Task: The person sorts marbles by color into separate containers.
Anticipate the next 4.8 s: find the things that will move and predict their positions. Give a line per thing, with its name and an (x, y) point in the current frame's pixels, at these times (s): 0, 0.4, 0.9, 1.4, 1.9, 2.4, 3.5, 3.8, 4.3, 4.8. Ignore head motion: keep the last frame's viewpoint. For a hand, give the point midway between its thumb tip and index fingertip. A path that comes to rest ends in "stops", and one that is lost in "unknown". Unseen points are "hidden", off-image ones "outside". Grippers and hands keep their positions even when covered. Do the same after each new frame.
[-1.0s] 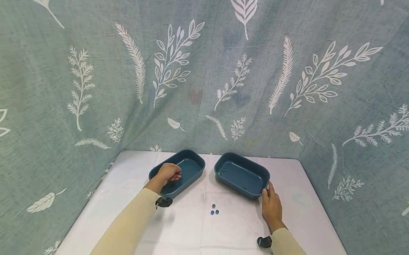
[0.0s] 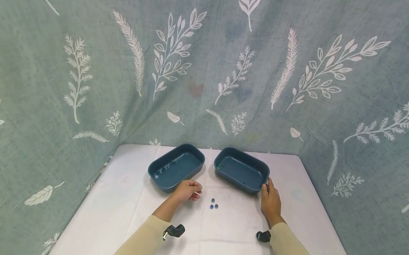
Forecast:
left hand: (194, 187) (199, 197) (204, 205) (205, 206) (205, 206) (201, 204) (190, 185) (184, 178) (176, 171) (169, 168)

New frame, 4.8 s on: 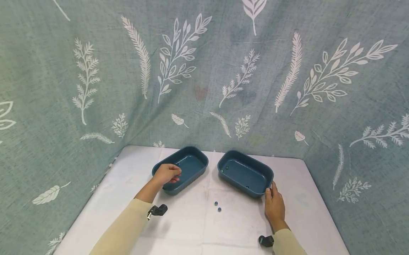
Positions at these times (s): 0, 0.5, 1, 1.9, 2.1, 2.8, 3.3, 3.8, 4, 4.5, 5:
left hand: (173, 170) (171, 168) (172, 169) (172, 172) (173, 172) (173, 166) (183, 168) (192, 178) (196, 182) (203, 194) (208, 200)

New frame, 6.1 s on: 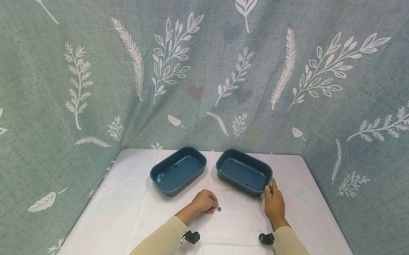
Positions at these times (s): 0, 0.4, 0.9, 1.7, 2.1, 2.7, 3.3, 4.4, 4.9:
left hand: (209, 203) (209, 203) (209, 204) (208, 203) (201, 194) (190, 179) (180, 171) (175, 173) (174, 173)

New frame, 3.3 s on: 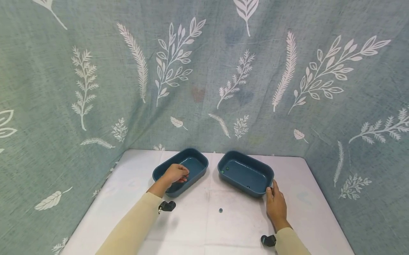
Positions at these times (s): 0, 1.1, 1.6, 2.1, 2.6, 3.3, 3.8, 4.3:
left hand: (182, 172) (177, 174) (176, 174) (177, 169) (187, 170) (206, 192) (212, 203) (214, 207)

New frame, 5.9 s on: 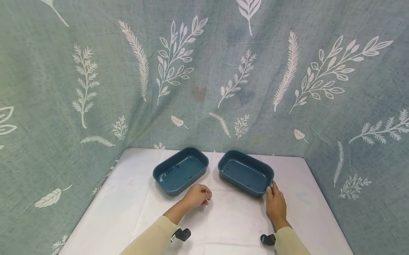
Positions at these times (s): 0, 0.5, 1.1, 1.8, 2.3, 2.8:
left hand: (204, 195) (193, 183) (184, 173) (179, 168) (177, 171) (175, 172)

